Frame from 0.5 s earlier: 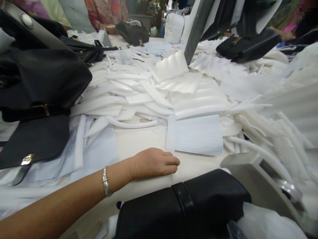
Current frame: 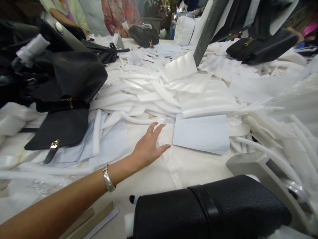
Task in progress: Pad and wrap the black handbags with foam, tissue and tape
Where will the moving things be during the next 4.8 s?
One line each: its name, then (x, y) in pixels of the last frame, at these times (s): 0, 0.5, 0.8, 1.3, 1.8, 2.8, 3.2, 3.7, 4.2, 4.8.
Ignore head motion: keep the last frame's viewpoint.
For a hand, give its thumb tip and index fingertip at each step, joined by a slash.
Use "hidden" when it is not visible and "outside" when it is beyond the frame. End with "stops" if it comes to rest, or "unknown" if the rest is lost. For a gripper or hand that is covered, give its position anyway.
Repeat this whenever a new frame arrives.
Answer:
black handbag with wrapped straps: hidden (186, 190) (195, 195) (199, 196) (194, 194) (193, 199) (200, 219) (201, 223) (206, 225) (201, 218)
white tissue strip: (169, 157) (173, 124) hidden hidden hidden hidden hidden (185, 151) (194, 140) (188, 125)
left hand: (167, 144)/(164, 126) (175, 127)/(162, 102) (188, 158)/(192, 137) (184, 148)/(182, 126) (174, 129)/(171, 118) (167, 123)/(166, 115) (188, 165)/(187, 151) (184, 149)/(176, 152) (193, 140)/(186, 149) (179, 95)/(173, 104)

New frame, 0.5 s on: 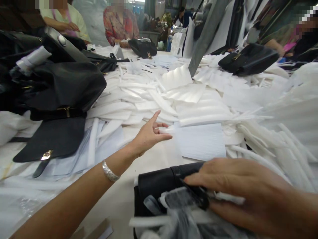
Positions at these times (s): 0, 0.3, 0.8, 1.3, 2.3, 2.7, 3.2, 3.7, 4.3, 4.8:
black handbag with wrapped straps: (184, 206) (193, 210) (197, 211) (192, 208) (191, 214) (199, 237) outside outside (200, 235) (197, 233)
white tissue strip: (170, 133) hidden hidden hidden hidden hidden (182, 161) (191, 151) (185, 137) (238, 185)
left hand: (172, 137)/(160, 111) (185, 169)/(189, 147) (181, 159)/(180, 135) (171, 139)/(169, 127) (164, 134)/(163, 124) (186, 178)/(184, 162) (181, 160)/(174, 162) (190, 151)/(183, 159) (176, 107)/(170, 115) (262, 217)/(275, 223)
right hand: (206, 188)/(184, 173) (192, 169)/(179, 152) (190, 166)/(186, 164) (175, 174)/(177, 167) (179, 166)/(179, 168) (190, 165)/(180, 168) (197, 176)/(189, 169) (200, 177)/(188, 168) (190, 175)/(185, 165) (188, 169)/(185, 163)

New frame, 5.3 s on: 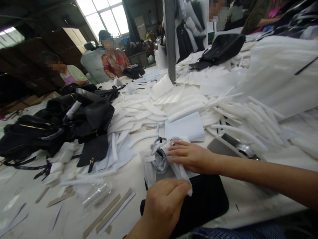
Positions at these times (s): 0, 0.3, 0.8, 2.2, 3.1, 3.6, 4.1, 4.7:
black handbag with wrapped straps: (179, 185) (179, 187) (177, 183) (177, 181) (178, 185) (178, 178) (178, 185) (176, 183)
white tissue strip: (180, 171) (173, 179) (162, 177) (172, 175) (174, 178) (177, 182) (175, 180) (179, 185)
left hand: (186, 190)/(195, 190) (161, 164)/(167, 155) (147, 154)/(152, 149) (179, 204)/(179, 188) (176, 204)/(182, 192) (176, 202)/(182, 191) (174, 205)/(183, 191) (188, 217)/(183, 191)
right hand: (180, 162)/(168, 162) (177, 167)/(168, 169) (169, 179)/(166, 184) (184, 190)/(173, 192) (163, 149)/(164, 149) (163, 152)/(163, 148) (161, 153)/(158, 148) outside

